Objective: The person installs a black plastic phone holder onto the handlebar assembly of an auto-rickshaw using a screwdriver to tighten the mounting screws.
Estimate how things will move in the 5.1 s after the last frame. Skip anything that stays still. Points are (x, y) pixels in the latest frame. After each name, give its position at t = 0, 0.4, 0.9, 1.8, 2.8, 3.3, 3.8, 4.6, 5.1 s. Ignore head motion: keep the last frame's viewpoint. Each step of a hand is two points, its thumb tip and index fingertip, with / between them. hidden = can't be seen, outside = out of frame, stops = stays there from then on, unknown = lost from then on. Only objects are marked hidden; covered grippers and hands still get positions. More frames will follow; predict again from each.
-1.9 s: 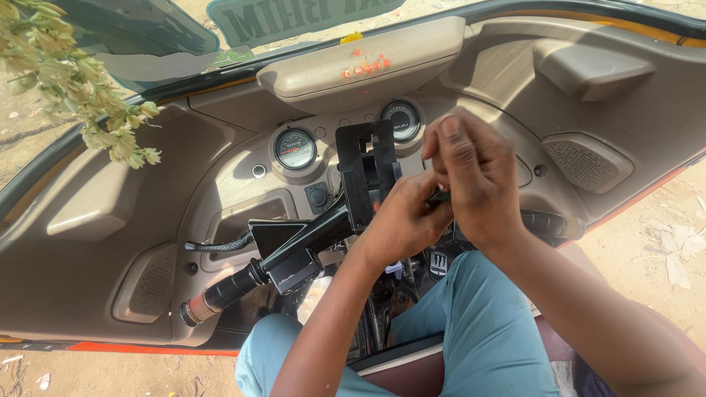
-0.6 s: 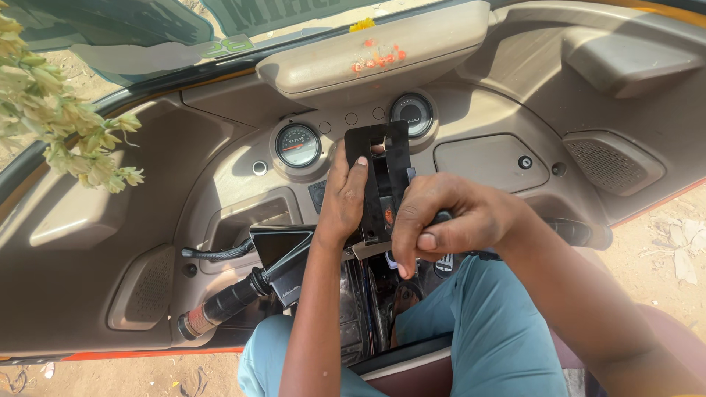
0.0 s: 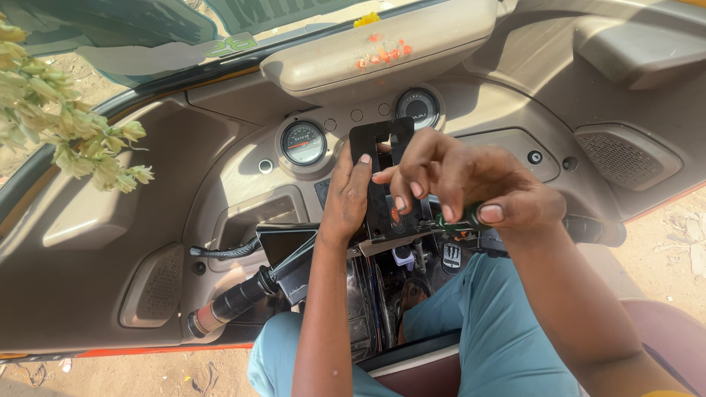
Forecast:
green-handled screwdriver: (461, 218) (448, 220) (460, 222) (456, 197) (471, 193) (446, 193) (464, 191) (459, 220) (461, 212)
left hand: (363, 155)/(379, 139) (365, 157)/(381, 137) (362, 159)/(381, 145) (459, 213)/(449, 195) (477, 216)/(490, 204) (467, 214)/(472, 210) (469, 206)/(476, 182) (471, 224)/(476, 204) (473, 230)/(469, 213)
right hand: (489, 212)/(449, 220) (446, 211)/(448, 233) (480, 190)/(479, 210) (483, 215)/(440, 177) (472, 212)/(465, 175) (469, 223)/(434, 181) (448, 210)/(488, 188) (495, 166)/(456, 206) (429, 177)/(455, 222)

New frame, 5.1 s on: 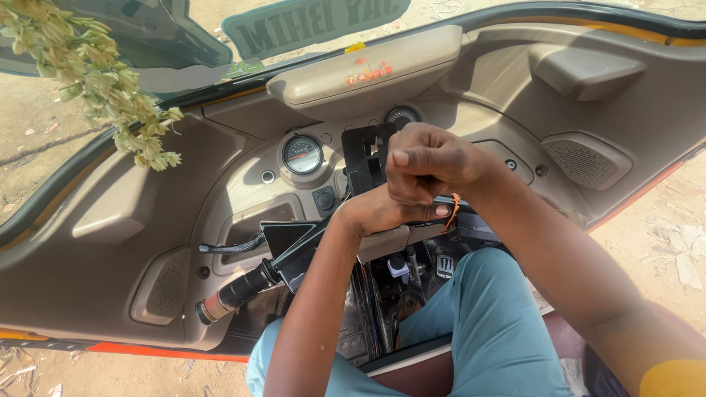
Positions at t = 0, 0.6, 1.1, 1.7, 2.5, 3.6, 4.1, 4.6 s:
green-handled screwdriver: (424, 182) (425, 176) (418, 199) (417, 189) (433, 192) (422, 177) (425, 196) (417, 184)
left hand: (446, 214)/(444, 204) (437, 200)/(435, 199) (445, 198)/(430, 190) (438, 209)/(437, 195) (448, 205)/(440, 182) (440, 201)/(440, 186) (442, 224)/(445, 213) (438, 192)/(445, 187)
right hand: (397, 153)/(422, 194) (425, 138)/(416, 187) (439, 138)/(422, 181) (411, 141)/(419, 183) (461, 115)/(430, 164) (404, 143)/(384, 187) (420, 142)/(411, 187) (388, 168)/(405, 202)

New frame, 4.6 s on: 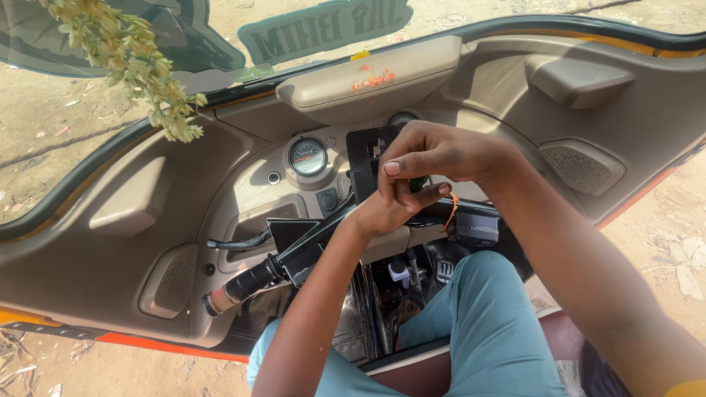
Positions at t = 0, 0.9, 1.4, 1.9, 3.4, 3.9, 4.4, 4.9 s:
green-handled screwdriver: (418, 183) (406, 198) (404, 187) (424, 206) hidden (369, 190) (372, 181) (370, 181)
left hand: (439, 192)/(445, 188) (425, 209)/(441, 199) (421, 214)/(420, 208) (359, 192)/(344, 162) (339, 192)/(343, 181) (381, 197)/(383, 190) (385, 207)/(386, 199) (384, 205)/(392, 198)
right hand: (392, 165)/(408, 198) (392, 181)/(392, 202) (390, 152)/(394, 183) (463, 156)/(434, 183) (347, 155)/(353, 198) (359, 173)/(355, 179) (355, 196)/(377, 172) (368, 193)/(353, 176)

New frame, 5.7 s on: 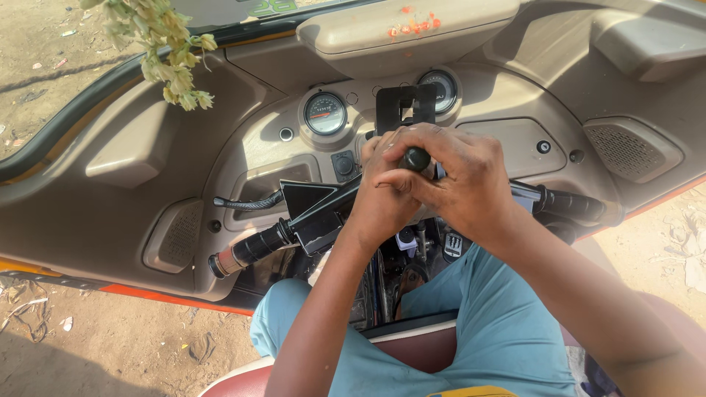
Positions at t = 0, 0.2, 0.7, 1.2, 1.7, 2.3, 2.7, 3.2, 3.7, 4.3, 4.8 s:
green-handled screwdriver: (415, 160) (433, 160) (431, 157) (414, 161) (414, 158) (414, 153) (408, 158) (414, 157) (421, 149) (424, 161) (409, 153)
black plastic phone holder: (405, 125) (411, 109) (401, 127) (407, 150) (405, 145) (404, 144) (430, 128) (418, 123) (409, 103) stops
left hand: (428, 175)/(427, 147) (441, 185)/(435, 177) (441, 164)/(432, 138) (396, 188)/(398, 98) (402, 93)/(406, 96) (388, 95)/(394, 97) (394, 101)/(403, 112) (401, 93)/(405, 98) (366, 130)/(369, 110) (409, 194)/(422, 168) (405, 173)/(416, 164)
right hand: (379, 177)/(389, 142) (447, 176)/(396, 172) (439, 101)/(428, 160) (427, 61)/(429, 121) (422, 59)/(433, 120) (418, 64)/(426, 119) (373, 124)/(361, 156) (427, 159)/(394, 169) (404, 183)/(416, 133) (398, 180)/(432, 147) (426, 153)/(406, 127)

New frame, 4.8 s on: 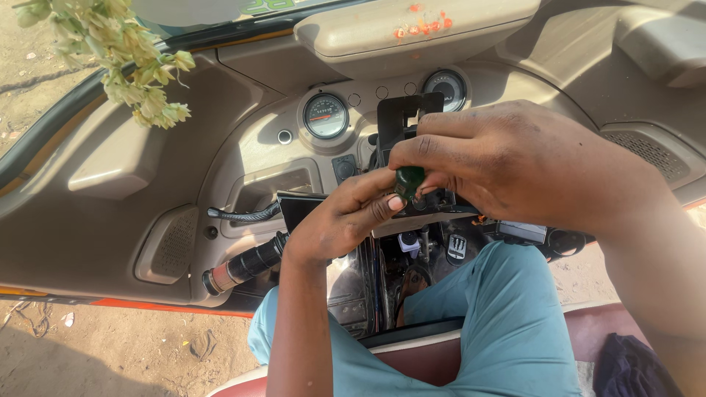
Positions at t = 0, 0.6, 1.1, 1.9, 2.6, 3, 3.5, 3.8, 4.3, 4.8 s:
green-handled screwdriver: (408, 182) (420, 212) (415, 210) (408, 209) hidden hidden hidden hidden hidden hidden
black plastic phone holder: (407, 138) (406, 123) (401, 126) (419, 137) (425, 140) (418, 130) (411, 119) (425, 133) (418, 125) (406, 141)
left hand: (405, 201)/(416, 188) (425, 234)/(436, 205) (405, 203)/(406, 185) (414, 224)/(426, 214) (420, 229)/(416, 211) (421, 211)/(418, 189) (438, 169)/(437, 166) (449, 211)/(459, 174) (418, 194)/(411, 171) (428, 218)/(422, 168)
right hand: (428, 186)/(405, 159) (401, 267)/(383, 218) (352, 160)/(361, 174) (367, 226)/(396, 251) (353, 242)/(407, 247) (334, 224)/(341, 232) (382, 137)/(401, 176) (371, 198)/(431, 212) (354, 149)/(372, 194) (378, 204)/(415, 230)

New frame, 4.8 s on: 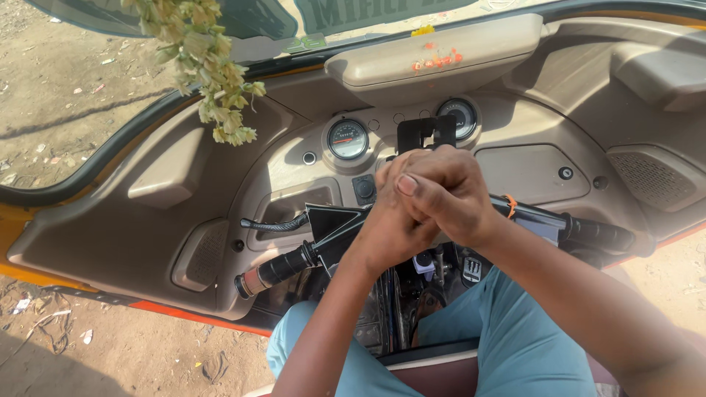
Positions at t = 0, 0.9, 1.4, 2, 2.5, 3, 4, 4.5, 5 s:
green-handled screwdriver: hidden hidden hidden (450, 212) (422, 197) (434, 183) (444, 196) (428, 183) hidden
black plastic phone holder: (426, 146) (434, 146) (428, 137) (439, 136) (428, 137) (430, 135) (430, 153) (427, 133) (432, 138)
left hand: (443, 212)/(439, 169) (441, 215)/(448, 185) (452, 182)/(435, 162) (453, 225)/(446, 214) (441, 208)/(426, 154) (437, 205)/(440, 188) (430, 205)/(449, 197) (384, 205)/(432, 214) (416, 200)/(432, 190)
right hand: (406, 185)/(433, 213) (408, 222)/(456, 217) (409, 150)/(413, 191) (419, 207)/(460, 233) (419, 144)/(429, 191) (429, 147)/(425, 185) (499, 150)/(478, 196) (410, 165)/(440, 199) (422, 146)/(438, 190)

